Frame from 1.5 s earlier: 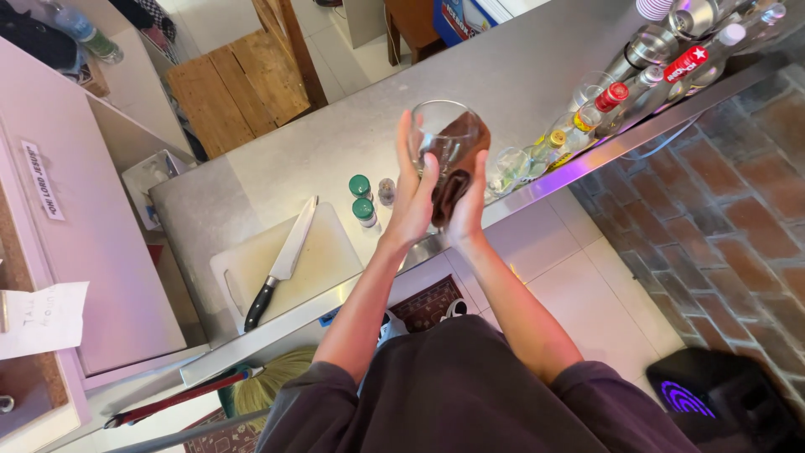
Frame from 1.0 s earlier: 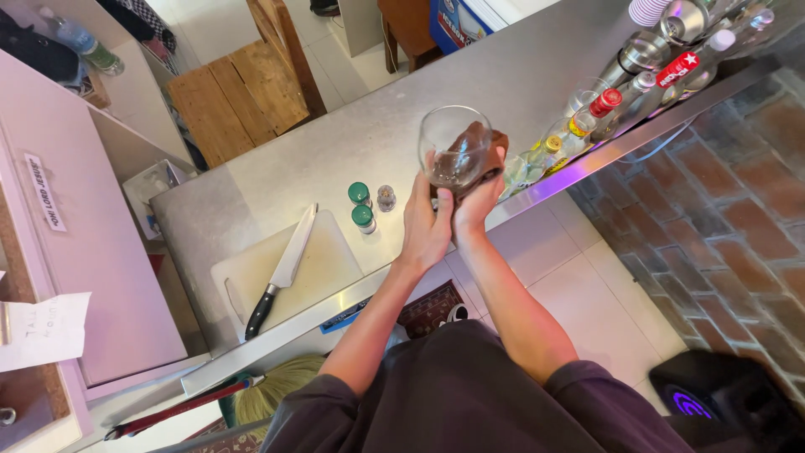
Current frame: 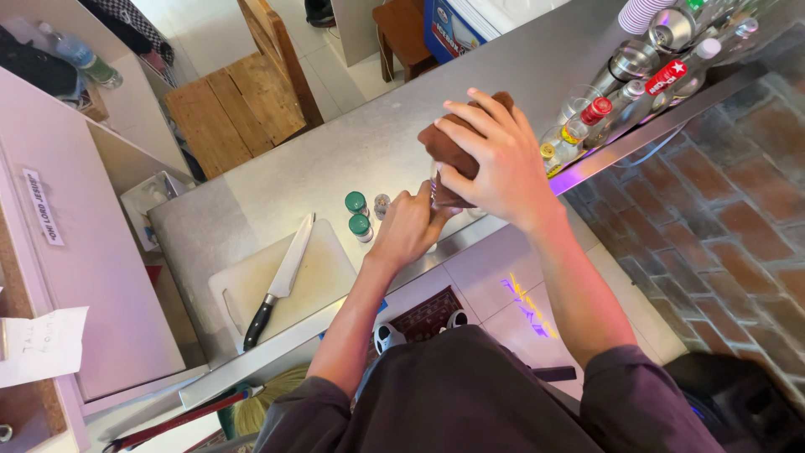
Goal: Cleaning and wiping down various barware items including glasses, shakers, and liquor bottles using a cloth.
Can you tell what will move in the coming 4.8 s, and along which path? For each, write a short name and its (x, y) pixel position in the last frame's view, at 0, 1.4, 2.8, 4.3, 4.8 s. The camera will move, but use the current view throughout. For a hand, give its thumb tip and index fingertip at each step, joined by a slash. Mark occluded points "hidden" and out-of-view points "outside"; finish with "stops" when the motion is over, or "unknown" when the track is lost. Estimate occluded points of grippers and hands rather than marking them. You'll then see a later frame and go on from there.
brown cloth: (455, 148) (461, 183) (479, 237) (541, 250) (559, 241)
wide stemmed glass: (450, 176) (433, 163) (416, 148) stops
tall stemmed glass: (503, 178) (503, 178) (503, 178) (526, 180) (524, 180)
left hand: (456, 209)/(433, 197) (429, 200)/(422, 165) (435, 168)/(403, 138) (519, 213)/(494, 162) (515, 203)/(492, 166)
right hand: (443, 169)/(442, 127) (476, 160)/(447, 156) (504, 214)/(476, 205) (572, 229)/(534, 217) (589, 217)/(550, 208)

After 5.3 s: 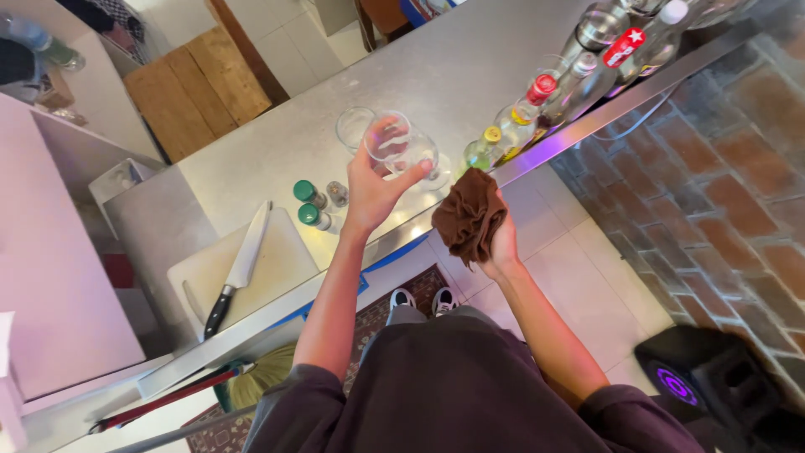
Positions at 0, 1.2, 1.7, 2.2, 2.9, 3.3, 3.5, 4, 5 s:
brown cloth: (469, 216) (473, 179) (472, 152) (417, 229) (460, 167) (456, 155) (459, 173) (478, 147) (524, 135)
tall stemmed glass: (402, 147) (361, 131) (383, 156) (386, 154) (376, 125) (431, 121) (446, 126) (444, 113) (461, 168)
left hand: (427, 168)/(397, 120) (413, 158)/(373, 105) (440, 187)/(411, 120) (411, 182)/(422, 112) (401, 131)/(390, 91) (418, 134)/(415, 88) (435, 151)/(411, 101) (440, 158)/(430, 113) (436, 172)/(430, 209)
right hand: (500, 191)/(465, 183) (501, 176)/(505, 154) (467, 149)/(459, 149) (407, 176)/(390, 170) (502, 156)/(471, 120) (453, 146)/(484, 112) (491, 144)/(477, 119) (494, 153)/(502, 109) (571, 94)/(482, 143)

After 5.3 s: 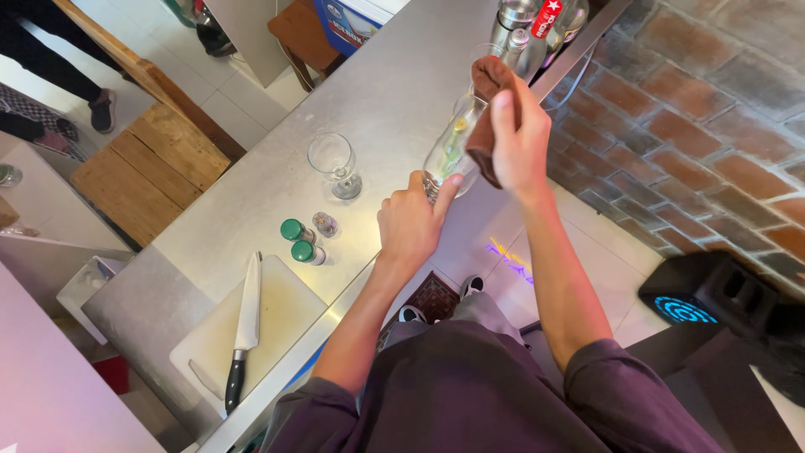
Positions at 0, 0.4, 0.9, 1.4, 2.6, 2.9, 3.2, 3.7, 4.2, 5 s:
brown cloth: (488, 113) (473, 104) (484, 119) (455, 141) (363, 178) (375, 168) (385, 176) (406, 174) (422, 172) (524, 162)
tall stemmed glass: (455, 151) (449, 160) (447, 174) (439, 157) (361, 210) (369, 206) (367, 209) (347, 211) (348, 211) (358, 203)
left hand: (458, 180)/(425, 189) (470, 185)/(427, 178) (408, 175)/(449, 220) (412, 178)/(436, 204) (389, 217)/(347, 189) (400, 209)/(353, 189) (393, 216)/(353, 197) (378, 214)/(334, 207) (380, 217)/(325, 212) (455, 168)/(430, 148)
right hand: (501, 89)/(493, 63) (452, 94)/(485, 79) (466, 111)/(476, 90) (487, 112)/(435, 126) (349, 191)/(359, 160) (357, 168)/(367, 152) (374, 157)/(369, 149) (402, 153)/(393, 145) (428, 148)/(413, 150) (559, 127)/(516, 130)

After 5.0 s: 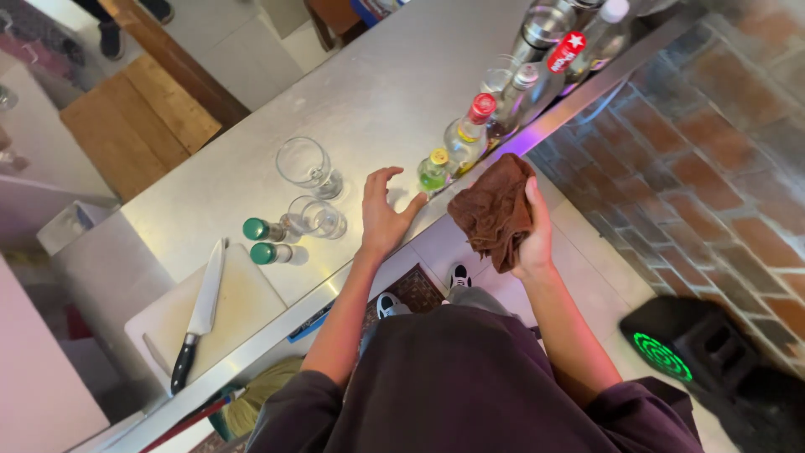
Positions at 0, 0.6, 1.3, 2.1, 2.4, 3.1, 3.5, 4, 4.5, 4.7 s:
brown cloth: (493, 211) (519, 213) (436, 206) (456, 171) (460, 125) (427, 127) (413, 120) (424, 149) stops
yellow-capped bottle with green label: (434, 171) (426, 161) (393, 161) (368, 143) (392, 175) (411, 198) (405, 178) (410, 196) (419, 173) (418, 173)
left hand: (424, 197)/(401, 170) (448, 180)/(429, 154) (409, 170)/(396, 147) (383, 144)/(362, 122) (410, 180)/(398, 153) (438, 210)/(417, 190) (430, 194)/(401, 166) (432, 218)/(434, 187) (447, 224)/(393, 167) (432, 220)/(413, 195)
right hand: (536, 182)/(492, 173) (567, 187)/(524, 174) (473, 168)/(434, 158) (451, 169)/(470, 142) (490, 138)/(472, 106) (418, 110)/(420, 97) (426, 128)/(411, 120) (426, 145)/(407, 127) (433, 105)/(436, 106) (428, 114)/(423, 108)

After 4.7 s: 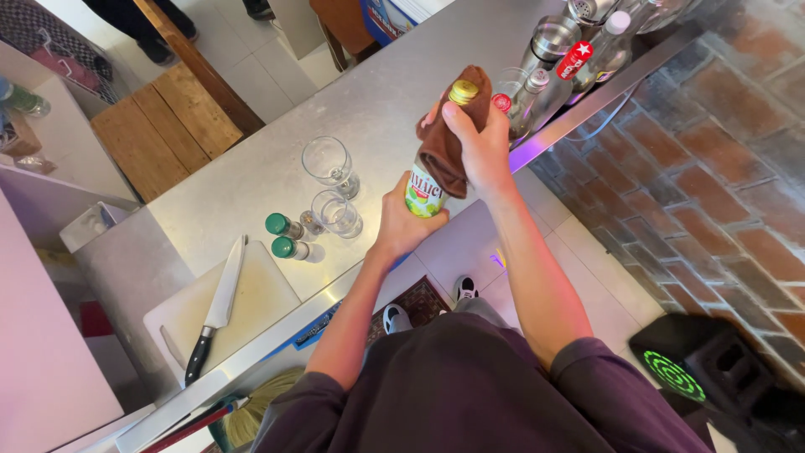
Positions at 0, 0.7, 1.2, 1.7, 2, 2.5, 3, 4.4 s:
brown cloth: (448, 138) (448, 141) (448, 153) (452, 149) (447, 144) (446, 181) (451, 217) (437, 195)
yellow-capped bottle with green label: (435, 166) (438, 157) (431, 148) (428, 151) (413, 139) (427, 134) (444, 145) (416, 139)
left hand: (448, 212)/(429, 188) (460, 208)/(442, 185) (448, 215)/(447, 191) (445, 200)/(448, 194) (432, 179)/(419, 161) (433, 162)/(415, 137) (459, 181)/(423, 135) (440, 150)/(407, 129)
right hand: (449, 105)/(444, 101) (434, 124)/(439, 114) (430, 148)/(440, 125) (450, 141)/(436, 131) (442, 149)/(437, 143) (454, 153)/(433, 143) (448, 164)/(430, 164) (449, 144)/(425, 157)

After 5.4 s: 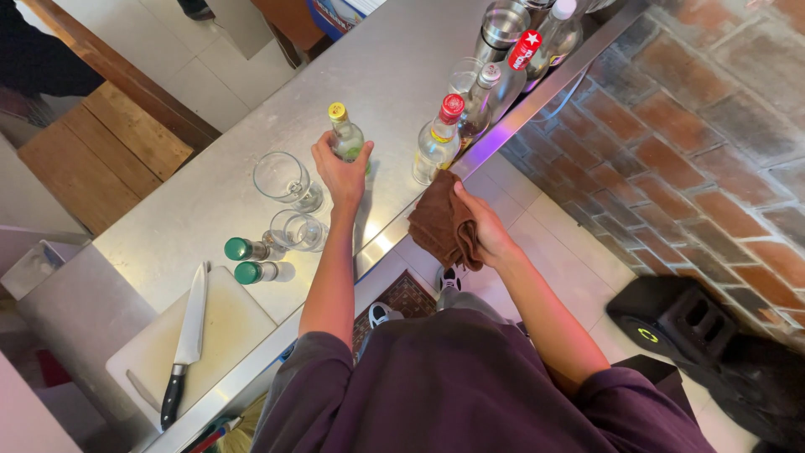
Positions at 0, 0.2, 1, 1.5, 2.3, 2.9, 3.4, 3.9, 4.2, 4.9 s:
brown cloth: (444, 223) (446, 223) (495, 225) (503, 234) (438, 218) (422, 229) (441, 205) (463, 140) (442, 135) (427, 137)
red-capped bottle with yellow label: (436, 145) (436, 145) (436, 145) (458, 133) (390, 135) (393, 164) (420, 165) (433, 213) (427, 230) (402, 185)
left hand: (372, 145)/(334, 133) (370, 146)/(331, 134) (456, 167)/(409, 120) (460, 161)/(425, 124) (423, 152)/(378, 112) (428, 184)/(384, 143) (444, 194)/(406, 142) (446, 238)/(447, 193) (439, 238)/(451, 209) (439, 200)/(411, 158)
right hand: (461, 184)/(436, 196) (466, 184)/(440, 196) (528, 189)/(485, 192) (537, 206)/(505, 202) (470, 182)/(428, 180) (436, 190)/(424, 189) (461, 173)/(438, 154) (497, 87)/(435, 76) (457, 110)/(420, 117) (424, 122)/(423, 103)

